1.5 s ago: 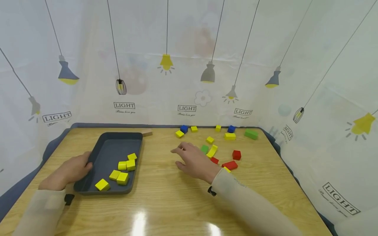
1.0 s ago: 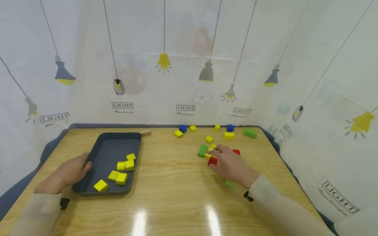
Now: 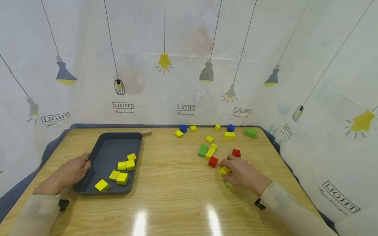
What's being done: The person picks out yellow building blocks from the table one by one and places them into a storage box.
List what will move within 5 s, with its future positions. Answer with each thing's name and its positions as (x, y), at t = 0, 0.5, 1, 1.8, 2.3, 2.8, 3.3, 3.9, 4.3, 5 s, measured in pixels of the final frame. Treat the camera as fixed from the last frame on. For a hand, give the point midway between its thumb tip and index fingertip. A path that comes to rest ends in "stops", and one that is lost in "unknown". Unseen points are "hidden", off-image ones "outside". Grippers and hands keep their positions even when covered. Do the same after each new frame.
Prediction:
large yellow cube block: (224, 171) (223, 171) (217, 169) (182, 164) (146, 159) (111, 164) (106, 171) stops
right hand: (219, 170) (218, 170) (213, 168) (179, 163) (145, 158) (113, 164) (105, 160) (124, 151) (152, 140) (172, 137)

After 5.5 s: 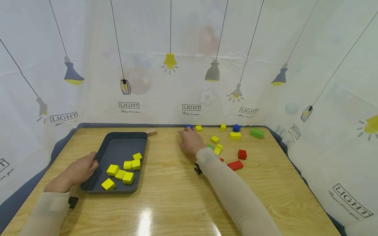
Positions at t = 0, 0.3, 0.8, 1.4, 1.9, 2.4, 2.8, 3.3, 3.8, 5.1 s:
flat yellow block: (183, 137) (183, 137) (184, 137) (170, 140) (143, 142) (140, 147) stops
right hand: (181, 136) (183, 136) (185, 138) (169, 140) (145, 143) (144, 142) (166, 135) (199, 129) (224, 131) (230, 135)

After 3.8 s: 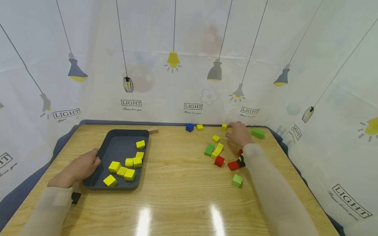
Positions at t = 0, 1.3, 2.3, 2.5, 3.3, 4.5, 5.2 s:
long yellow rectangular block: hidden (232, 136) (210, 133) (200, 133) (145, 139) (128, 151) (128, 151)
right hand: (225, 130) (231, 135) (209, 132) (200, 133) (148, 139) (149, 140) (204, 132)

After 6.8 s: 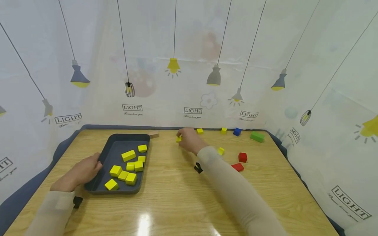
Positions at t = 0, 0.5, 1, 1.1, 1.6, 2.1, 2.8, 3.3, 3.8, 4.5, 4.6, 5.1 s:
small yellow block: (179, 139) (152, 143) (124, 155) (122, 157) (122, 163) stops
small flat yellow block: (200, 130) (200, 130) (200, 130) (200, 130) (200, 130) (200, 130) hidden hidden hidden (190, 135) (186, 134) (164, 134)
right hand: (180, 138) (153, 143) (128, 152) (125, 153) (138, 146) (164, 136) (192, 130) (196, 135) (196, 138) (190, 134) (186, 134) (165, 134)

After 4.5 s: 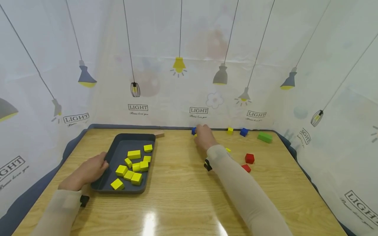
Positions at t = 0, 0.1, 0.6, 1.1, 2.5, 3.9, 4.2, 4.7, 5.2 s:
small flat yellow block: (196, 135) (191, 134) (169, 134) (145, 139) (138, 146) stops
small yellow square block: (230, 130) (230, 130) (230, 130) (230, 130) (230, 130) hidden (229, 129) (228, 131) (222, 131)
right hand: (196, 134) (192, 134) (170, 134) (147, 138) (172, 130) (226, 133) stops

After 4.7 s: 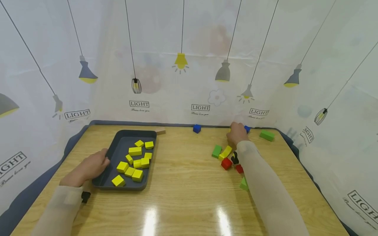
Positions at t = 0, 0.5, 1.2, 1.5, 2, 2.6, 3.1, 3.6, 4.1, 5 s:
small yellow square block: (230, 129) (223, 129) (214, 129) (204, 129) (185, 134) (156, 153) (141, 172) (136, 176) (132, 183) (132, 183)
right hand: (228, 130) (226, 130) (213, 129) (204, 129) (184, 134) (155, 153) (141, 170) (139, 174) (153, 168) (213, 144)

